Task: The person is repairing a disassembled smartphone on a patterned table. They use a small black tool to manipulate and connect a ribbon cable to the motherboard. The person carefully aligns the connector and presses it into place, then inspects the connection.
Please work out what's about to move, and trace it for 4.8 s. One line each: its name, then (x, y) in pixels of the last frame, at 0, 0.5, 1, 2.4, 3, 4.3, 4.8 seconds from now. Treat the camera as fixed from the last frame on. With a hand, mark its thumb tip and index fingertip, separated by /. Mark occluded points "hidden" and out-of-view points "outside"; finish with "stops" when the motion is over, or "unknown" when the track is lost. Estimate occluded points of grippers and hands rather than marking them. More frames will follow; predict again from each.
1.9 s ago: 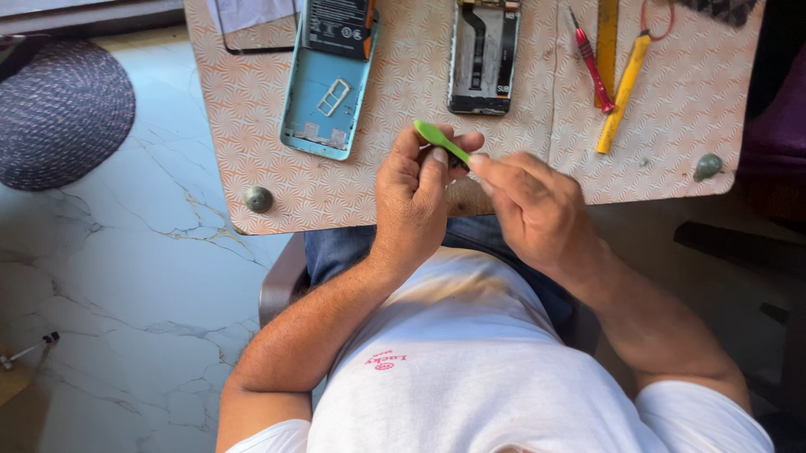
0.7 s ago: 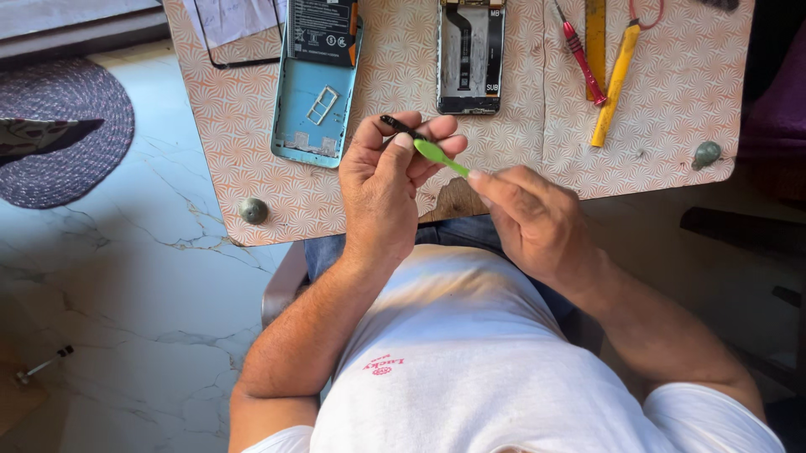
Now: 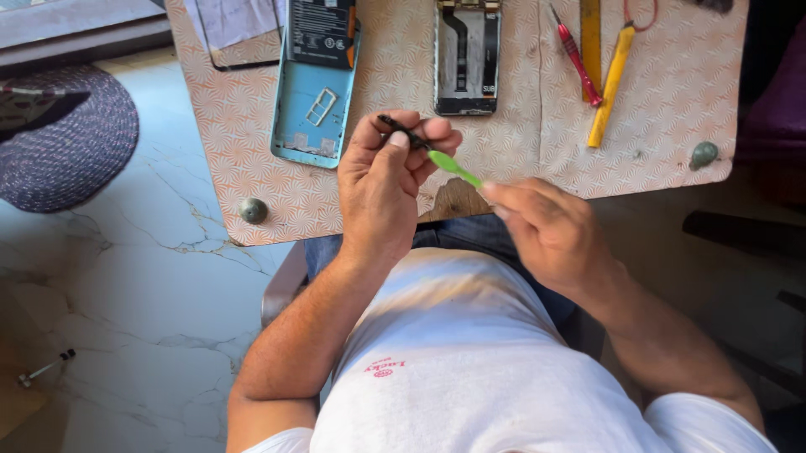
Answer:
green toothbrush: (471, 179) (468, 193) (474, 184) (586, 48) stops
small black plastic phone bracket: (404, 132) (413, 163) (418, 169) (529, 71) (522, 81) (475, 100) (489, 88)
smartphone chassis with exposed motherboard: (467, 47) (467, 47) (467, 47) (477, 23) (470, 21) (446, 111) (446, 111)
left hand: (399, 133)/(411, 120) (356, 117)/(458, 133) (361, 118)/(465, 139) (527, 58)/outside (495, 71)/outside (448, 92)/(442, 73) (465, 116)/(452, 93)
right hand: (502, 206)/(488, 185) (507, 213)/(494, 202) (508, 207)/(495, 188) (536, 85)/(560, 53) (544, 82)/(557, 67) (486, 114)/(494, 91) (483, 105)/(494, 68)

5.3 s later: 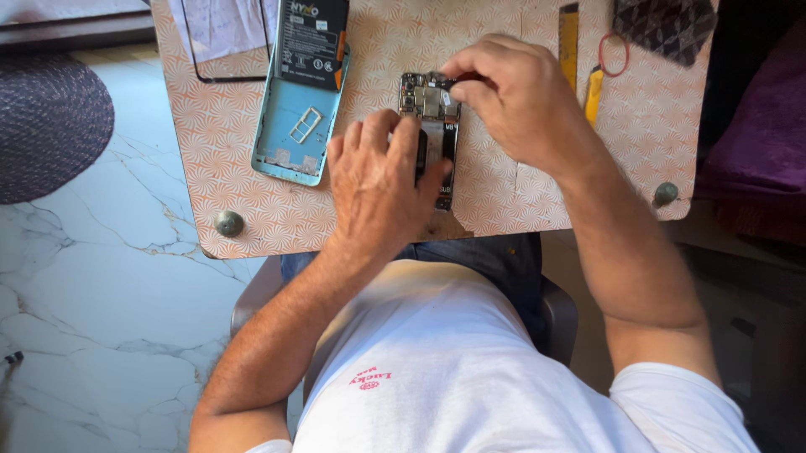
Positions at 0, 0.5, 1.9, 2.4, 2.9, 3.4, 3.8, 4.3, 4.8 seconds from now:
small black plastic phone bracket: (447, 82) (429, 80) (435, 76) (449, 78) (447, 90) (470, 83) (467, 92) (449, 95) (448, 99)
smartphone chassis with exposed motherboard: (431, 140) (430, 137) (435, 137) (444, 139) (449, 148) stops
left hand: (446, 167)/(415, 116) (433, 218)/(426, 191) (420, 217)/(423, 199) (429, 134)/(381, 69) (446, 124)/(444, 95) (442, 121)/(439, 92) (441, 125)/(446, 93) (441, 125)/(447, 94) (442, 126)/(449, 101)
right hand: (455, 88)/(450, 69) (434, 86)/(427, 72) (439, 82)/(438, 69) (454, 87)/(451, 69) (453, 94)/(451, 80) (484, 91)/(489, 71) (483, 97)/(491, 80) (454, 113)/(456, 90) (461, 108)/(456, 92)

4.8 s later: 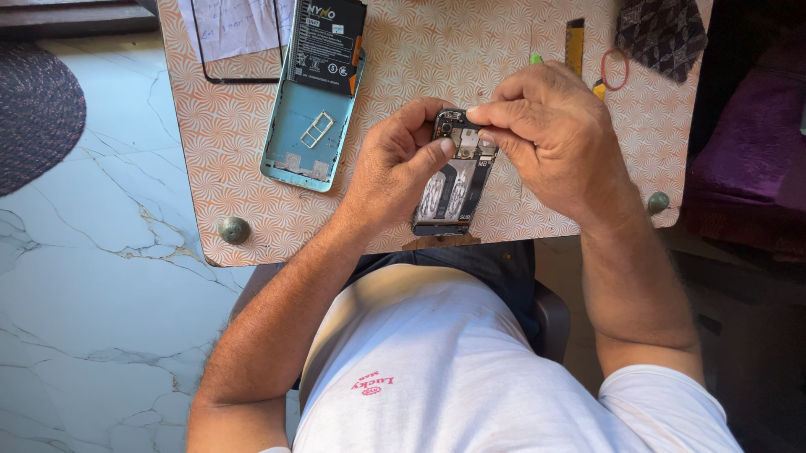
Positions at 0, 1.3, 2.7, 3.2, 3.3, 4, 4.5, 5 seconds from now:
small black plastic phone bracket: (462, 121) (485, 127) (470, 133) (470, 133) (471, 133) (479, 159) (487, 143) (474, 124)
smartphone chassis with exposed motherboard: (455, 171) (466, 171) (467, 170) (467, 170) (467, 170) (462, 169) (468, 166) (456, 154)
left hand: (452, 145)/(458, 117) (462, 141)/(459, 127) (469, 154)/(469, 131) (469, 147)/(470, 134) (469, 143)/(471, 132) (482, 180)/(475, 150) (474, 170)/(472, 138) (445, 140)/(439, 114)
right hand: (475, 129)/(473, 115) (499, 140)/(494, 122) (483, 149)/(497, 133) (484, 146)/(498, 132) (485, 145)/(499, 131) (492, 170)/(514, 148) (505, 158)/(520, 144) (501, 138)/(509, 129)

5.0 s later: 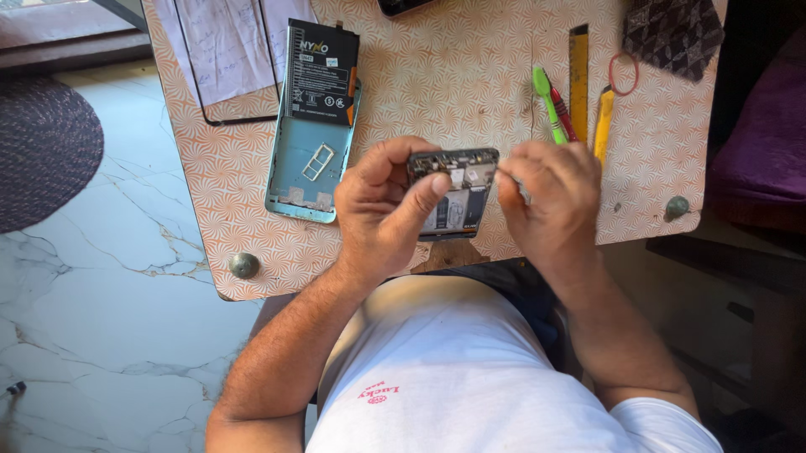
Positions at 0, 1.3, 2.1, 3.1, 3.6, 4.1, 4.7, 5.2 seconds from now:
small black plastic phone bracket: (474, 157) (492, 164) (484, 210) (489, 166) (478, 162) (484, 170) (481, 171) (489, 153)
smartphone chassis with exposed motherboard: (453, 195) (468, 194) (430, 194) (458, 214) stops
left hand: (441, 183)/(435, 154) (465, 184)/(458, 154) (404, 172)/(393, 149) (448, 190)/(454, 152) (445, 191)/(457, 152) stops
right hand: (502, 170)/(510, 163) (485, 182)/(490, 167) (490, 218)/(502, 214) (499, 189)/(502, 155) (502, 178)/(500, 162) (489, 175)/(505, 161) (486, 176)/(501, 161) (516, 163)/(530, 146)

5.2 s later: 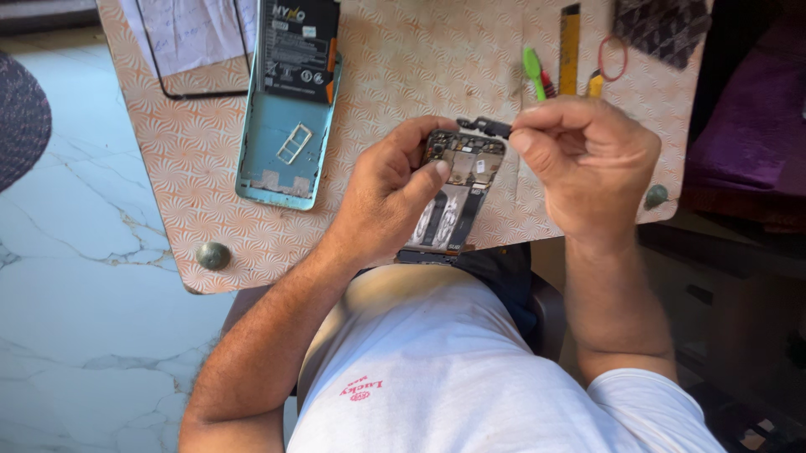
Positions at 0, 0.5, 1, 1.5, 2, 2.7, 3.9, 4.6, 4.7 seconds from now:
small black plastic phone bracket: (486, 126) (496, 123) (488, 130) (477, 145) (496, 145) (498, 141) (494, 142) (498, 124) (497, 123)
right hand: (514, 136)/(530, 118) (526, 134)/(536, 117) (513, 138)/(529, 129) (492, 152)/(515, 139) (514, 148)/(539, 130) (532, 140)/(544, 123) (528, 146)/(524, 135) stops

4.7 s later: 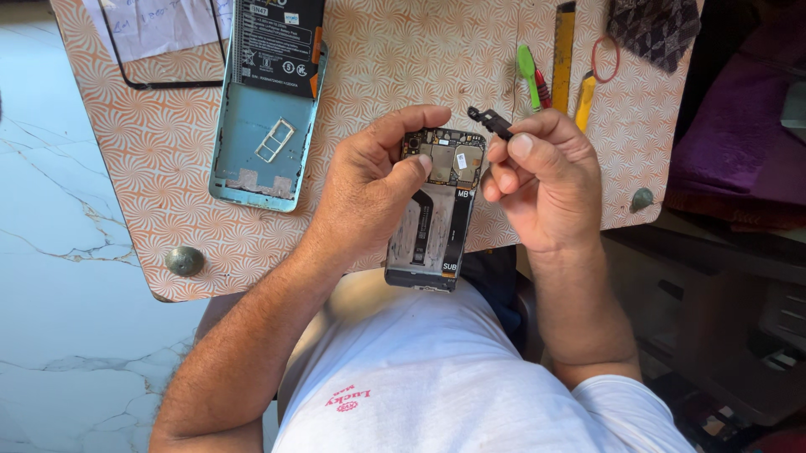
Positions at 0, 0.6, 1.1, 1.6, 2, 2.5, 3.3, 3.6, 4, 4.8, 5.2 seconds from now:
small black plastic phone bracket: (492, 122) (486, 124) (486, 125) (488, 123) (489, 125) (464, 145) (463, 142) (489, 125) (509, 124) (518, 124) (511, 126)
left hand: (424, 160)/(444, 117) (428, 160)/(447, 118) (427, 164)/(434, 100) (427, 165)/(426, 122) (428, 164)/(428, 126) (442, 158)/(450, 138) (427, 143)/(438, 127) (435, 158)/(442, 135) (427, 171)/(419, 102) (434, 172)/(436, 117) (434, 170)/(435, 135)
right hand: (523, 141)/(525, 132) (524, 143)/(521, 136) (521, 141)/(517, 137) (521, 140)/(518, 135) (521, 142)/(520, 136) (504, 157)/(507, 144) (510, 168)/(496, 142) (527, 144)/(520, 131) (546, 146)/(539, 136) stops

